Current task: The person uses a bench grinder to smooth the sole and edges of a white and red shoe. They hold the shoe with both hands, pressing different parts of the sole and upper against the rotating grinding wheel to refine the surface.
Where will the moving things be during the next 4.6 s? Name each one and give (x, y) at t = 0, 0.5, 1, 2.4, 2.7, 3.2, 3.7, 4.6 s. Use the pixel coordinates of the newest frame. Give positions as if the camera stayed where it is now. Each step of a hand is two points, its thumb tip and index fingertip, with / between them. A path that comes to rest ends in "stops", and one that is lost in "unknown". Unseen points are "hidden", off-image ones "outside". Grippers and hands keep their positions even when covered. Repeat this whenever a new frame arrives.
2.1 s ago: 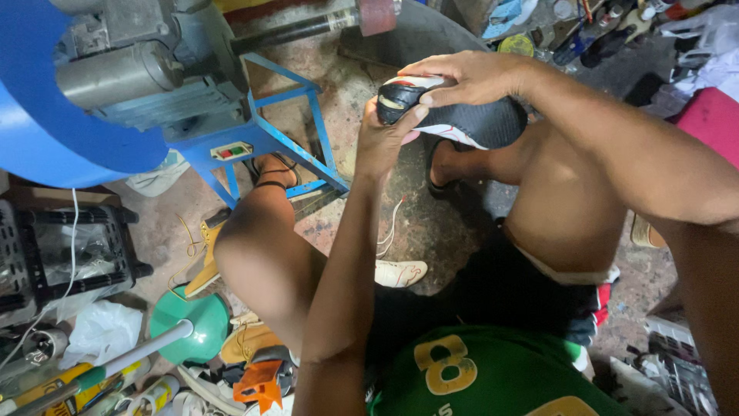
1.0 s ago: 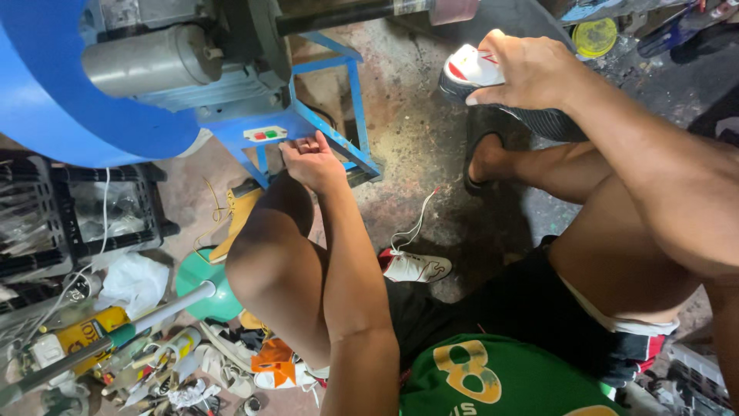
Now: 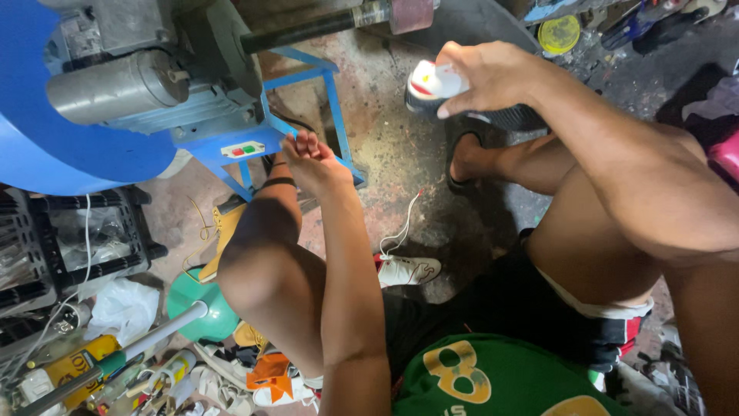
white and red shoe with black sole: (468, 95) (467, 135) (506, 110) (505, 100) (498, 106) (510, 88) (511, 61) (506, 58)
left hand: (282, 139)/(291, 141) (364, 103)/(371, 103) (294, 133)/(299, 129) (431, 81)/(427, 63) (430, 65)/(442, 50) (430, 64)/(437, 43) (443, 58)/(437, 35) (435, 63)/(450, 53)
right hand: (444, 116)/(444, 66) (460, 148)/(427, 111) (459, 88)/(472, 55) (459, 80)/(480, 57) (462, 75)/(486, 43) (469, 65)/(477, 33) (488, 71)/(479, 20) (481, 52)/(479, 13)

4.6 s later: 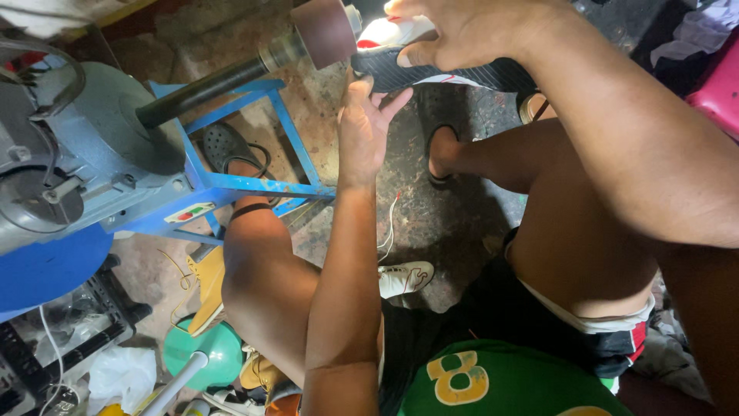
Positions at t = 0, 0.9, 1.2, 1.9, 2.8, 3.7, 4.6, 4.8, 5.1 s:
white and red shoe with black sole: (439, 58) (438, 53) (439, 55) (443, 55) (434, 60) (435, 56) (409, 48) (427, 53) (432, 67)
left hand: (364, 80)/(379, 62) (356, 79)/(364, 43) (364, 79)/(370, 47) (367, 81)/(357, 46) (358, 77)/(364, 44) (357, 86)/(349, 46) (368, 71)/(362, 42) (363, 77)/(356, 42) (352, 73)/(364, 53)

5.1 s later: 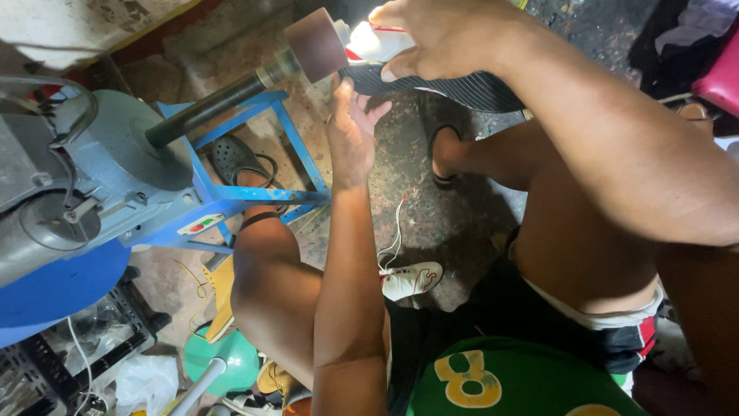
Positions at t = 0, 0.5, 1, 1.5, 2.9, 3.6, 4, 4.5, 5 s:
white and red shoe with black sole: (421, 72) (425, 79) (424, 76) (428, 74) (386, 51) (391, 52) (382, 50) stops
left hand: (343, 82)/(355, 62) (334, 82)/(351, 64) (336, 86)/(345, 61) (345, 92)/(340, 59) (367, 94)/(343, 56) (352, 89)/(341, 58) (344, 87)/(342, 62) (344, 91)/(331, 60) (357, 91)/(340, 57)
right hand: (389, 79)/(378, 24) (378, 75)/(376, 19) (384, 74)/(385, 24) (394, 78)/(377, 23) (395, 75)/(368, 22) (394, 77)/(369, 22) (391, 67)/(361, 11) (395, 69)/(368, 14) (394, 76)/(365, 23)

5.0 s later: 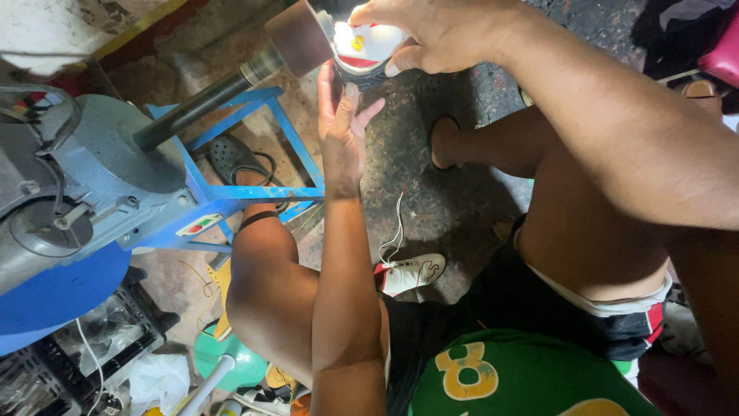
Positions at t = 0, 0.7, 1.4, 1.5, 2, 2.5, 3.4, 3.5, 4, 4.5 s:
left hand: (350, 87)/(332, 53) (333, 91)/(314, 61) (336, 90)/(317, 58) (339, 89)/(322, 58) (334, 81)/(335, 64) (326, 78)/(331, 63) (330, 79)/(332, 63) (333, 81)/(333, 62) (329, 78)/(334, 61) (344, 80)/(336, 56)
right hand: (387, 70)/(354, 17) (383, 64)/(351, 12) (379, 73)/(346, 20) (380, 77)/(347, 20) (393, 80)/(357, 32) (392, 65)/(358, 22) (391, 76)/(358, 24) (394, 76)/(361, 22) (393, 72)/(360, 22) (399, 77)/(362, 28)

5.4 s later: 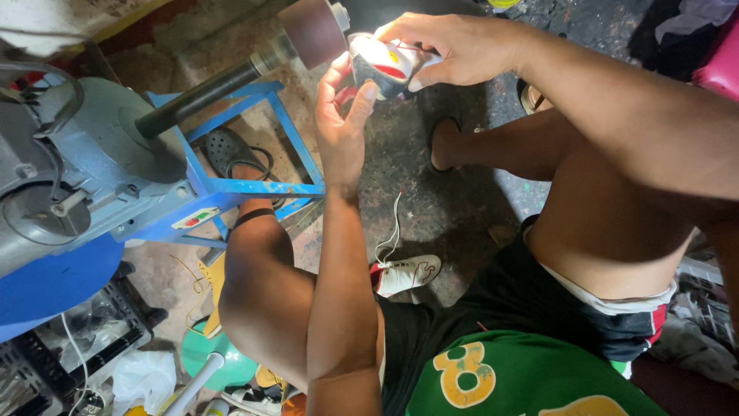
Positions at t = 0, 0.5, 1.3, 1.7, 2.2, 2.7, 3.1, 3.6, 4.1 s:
white and red shoe with black sole: (390, 65) (378, 61) (385, 73) (388, 86) (380, 82) (413, 103) (418, 115) (403, 123) (395, 117)
left hand: (374, 87)/(352, 54) (342, 81)/(343, 58) (365, 87)/(347, 55) (387, 93)/(350, 59) (378, 95)/(356, 67) (331, 82)/(346, 69) (331, 81)/(354, 69) (316, 69)/(362, 70) (317, 67)/(362, 72)
right hand: (418, 88)/(378, 43) (399, 82)/(362, 29) (406, 90)/(366, 44) (412, 110)/(372, 53) (390, 116)/(387, 55) (383, 112)/(382, 52) (379, 65)/(378, 73) (365, 46)/(376, 62) (365, 28)/(368, 67)

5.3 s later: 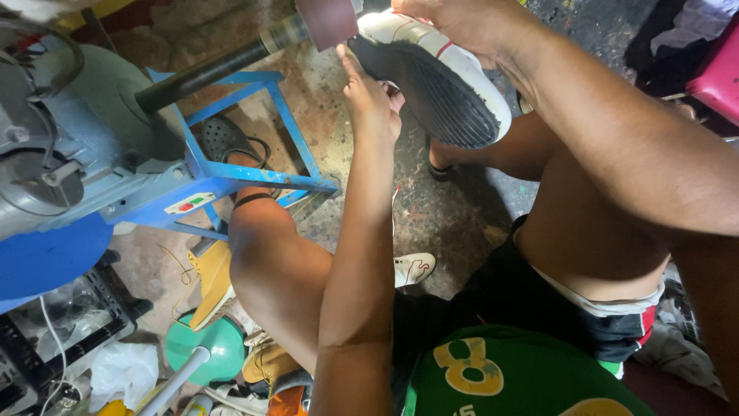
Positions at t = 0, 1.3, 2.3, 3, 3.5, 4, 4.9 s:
white and red shoe with black sole: (430, 81) (429, 79) (435, 90) (431, 94) (432, 102) (440, 104) (410, 117)
left hand: (337, 49)/(378, 69) (335, 53)/(375, 58) (336, 52)/(376, 62) (335, 47)/(381, 54) (335, 57)/(379, 84) (341, 49)/(378, 48) (352, 68)/(355, 53)
right hand: (400, 10)/(396, 31) (395, 2)/(385, 32) (398, 9)/(389, 28) (399, 3)/(388, 14) (406, 16)/(391, 16) (397, 51)/(391, 15) (407, 99)/(381, 32)

